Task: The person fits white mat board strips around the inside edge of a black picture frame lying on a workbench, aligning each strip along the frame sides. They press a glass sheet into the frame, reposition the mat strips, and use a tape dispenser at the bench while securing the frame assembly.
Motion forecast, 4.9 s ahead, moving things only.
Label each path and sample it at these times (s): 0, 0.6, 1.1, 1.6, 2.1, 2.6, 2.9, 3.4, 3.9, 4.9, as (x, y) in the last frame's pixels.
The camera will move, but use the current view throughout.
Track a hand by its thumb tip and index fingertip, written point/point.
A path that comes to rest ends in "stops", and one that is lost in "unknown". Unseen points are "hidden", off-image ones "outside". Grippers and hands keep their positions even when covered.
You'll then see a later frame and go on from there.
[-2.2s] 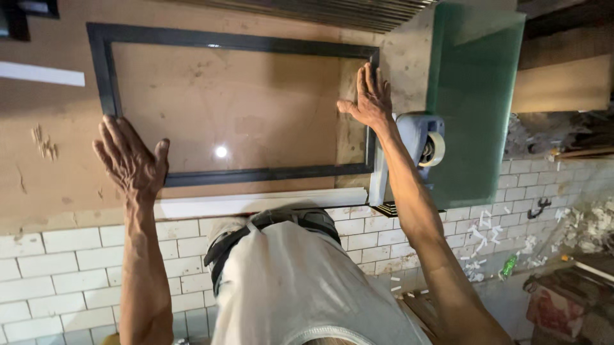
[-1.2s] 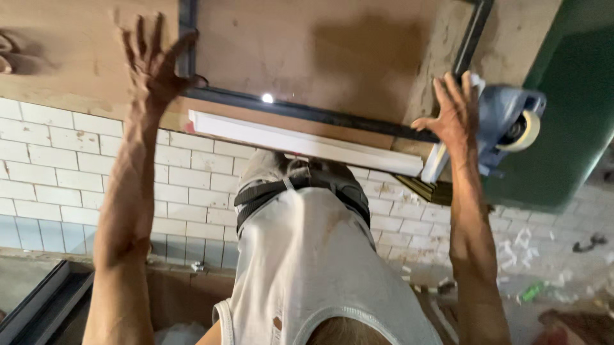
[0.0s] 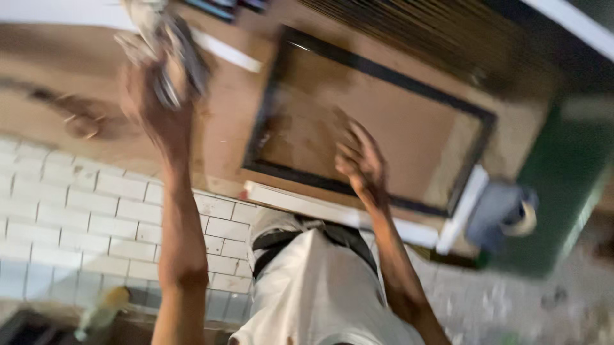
plaid cloth rag: (171, 53) (362, 159) (466, 137) (429, 123) (386, 186) (380, 190) (448, 168) (284, 64) (324, 68) (252, 157)
left hand: (193, 88)/(149, 53) (255, 116)/(230, 96) (258, 123)/(232, 101) (254, 118)/(223, 96) (251, 116)/(222, 90) (265, 119)/(233, 93) (274, 119)/(242, 97) (274, 120)/(247, 96) (249, 121)/(229, 96) (273, 94)/(263, 64)
right hand: (342, 158)/(355, 127) (338, 178)/(353, 163) (429, 144)/(455, 129) (413, 128)/(417, 121) (346, 188)/(371, 182) (341, 191)/(375, 186) (417, 174)/(454, 167) (251, 86)/(270, 35) (301, 89)/(316, 48) (250, 171)/(247, 150)

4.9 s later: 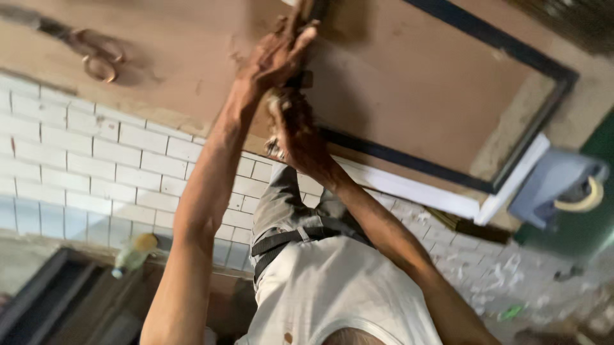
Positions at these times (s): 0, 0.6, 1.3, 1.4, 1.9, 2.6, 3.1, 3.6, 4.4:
plaid cloth rag: (285, 113) (319, 117) (485, 159) (460, 143) (505, 114) (323, 46) outside outside outside
left hand: (310, 37)/outside (300, 44)/(300, 19) (300, 60)/(282, 20) (296, 61)/(278, 22) (283, 60)/(284, 33) (328, 110)/(319, 56) (180, 36)/outside (318, 168)/(333, 161) (313, 170)/(329, 163)
right hand: (280, 129)/(277, 105) (309, 136)/(298, 106) (448, 151)/(483, 141) (406, 140)/(437, 127) (463, 123)/(490, 100) (327, 56)/(320, 16) (441, 172)/(444, 158) (403, 214)/(402, 204) (406, 196)/(403, 194)

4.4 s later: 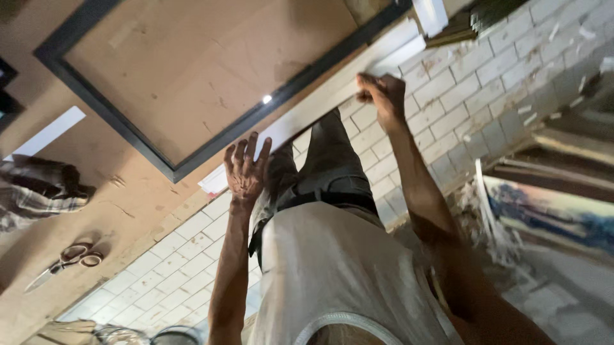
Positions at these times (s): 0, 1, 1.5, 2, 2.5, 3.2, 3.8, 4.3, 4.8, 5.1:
long white mat strip: (321, 103) (377, 104) (376, 102) (428, 114) outside outside (288, 57) (260, 85) stops
left hand: (269, 156)/(267, 139) (231, 176)/(227, 163) unknown
right hand: (362, 79)/(362, 78) (346, 132)/(349, 129) (355, 100)/(354, 98) (423, 119)/(423, 118) (472, 26)/(494, 9) (286, 42)/(293, 36) outside outside outside outside

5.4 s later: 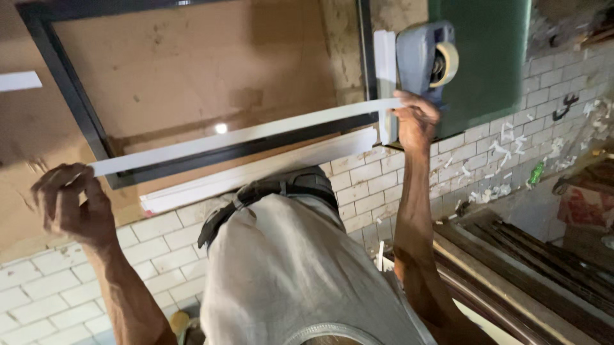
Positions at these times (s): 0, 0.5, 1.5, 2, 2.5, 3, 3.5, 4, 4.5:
long white mat strip: (248, 134) (239, 126) (267, 93) (268, 97) (256, 129) (252, 137) (247, 139) stops
left hand: (84, 170)/(90, 179) outside (79, 140)/(83, 142) (121, 146)/(116, 140) (133, 157)/(130, 147) (161, 167)/(149, 159) (166, 176)/(143, 166) (206, 198)/(203, 184) (198, 192)/(196, 183)
right hand: (401, 106)/(405, 101) (465, 88)/(469, 107) (425, 59)/(429, 48) (409, 77)/(411, 70) (376, 103)/(379, 92) (364, 112)/(371, 104) (362, 153)/(365, 130) (355, 148)/(353, 136) (359, 149)/(358, 133)

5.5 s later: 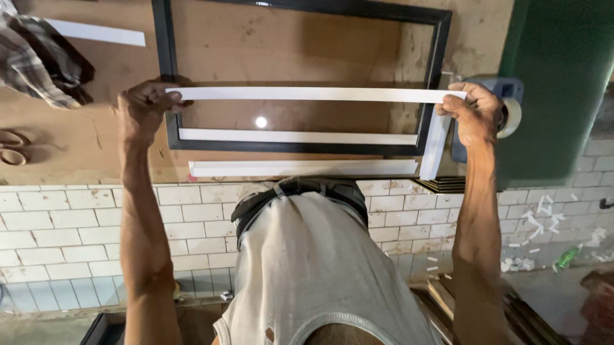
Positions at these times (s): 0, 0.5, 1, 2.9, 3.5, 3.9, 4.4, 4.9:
long white mat strip: (315, 94) (298, 53) (301, 23) (349, 16) (308, 17) (372, 25) stops
left hand: (176, 93)/(176, 84) (164, 53)/(159, 44) (171, 30)/(149, 16) outside (221, 38)/outside (333, 92)/(333, 68) (325, 105)/(328, 85) (335, 114)/(342, 96)
right hand: (447, 98)/(452, 88) (428, 64)/(432, 57) (429, 34)/(439, 38) (406, 43)/(423, 20) (426, 164)/(437, 154) (412, 175)/(430, 171) (419, 173)/(427, 169) (414, 172)/(425, 168)

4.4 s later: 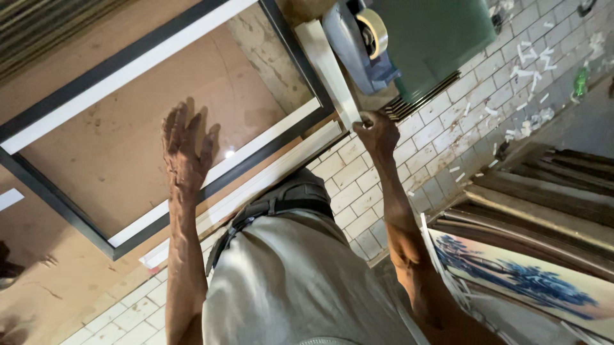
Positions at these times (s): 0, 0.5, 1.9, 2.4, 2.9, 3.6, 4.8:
short white mat strip: (333, 75) (332, 75) (278, 55) (286, 60) (284, 62) (286, 63) (288, 57)
left hand: (212, 132)/(199, 114) (224, 135)/(215, 117) (268, 40)/(246, 11) (273, 50)/(258, 24) (270, 52)/(262, 22) (270, 52)/(260, 26) (276, 48)/(263, 18)
right hand: (355, 123)/(361, 115) (351, 125)/(359, 114) (305, 98)/(304, 102) (380, 106)/(382, 100) (392, 76)/(386, 77) (393, 92)/(389, 92) (294, 29)/outside

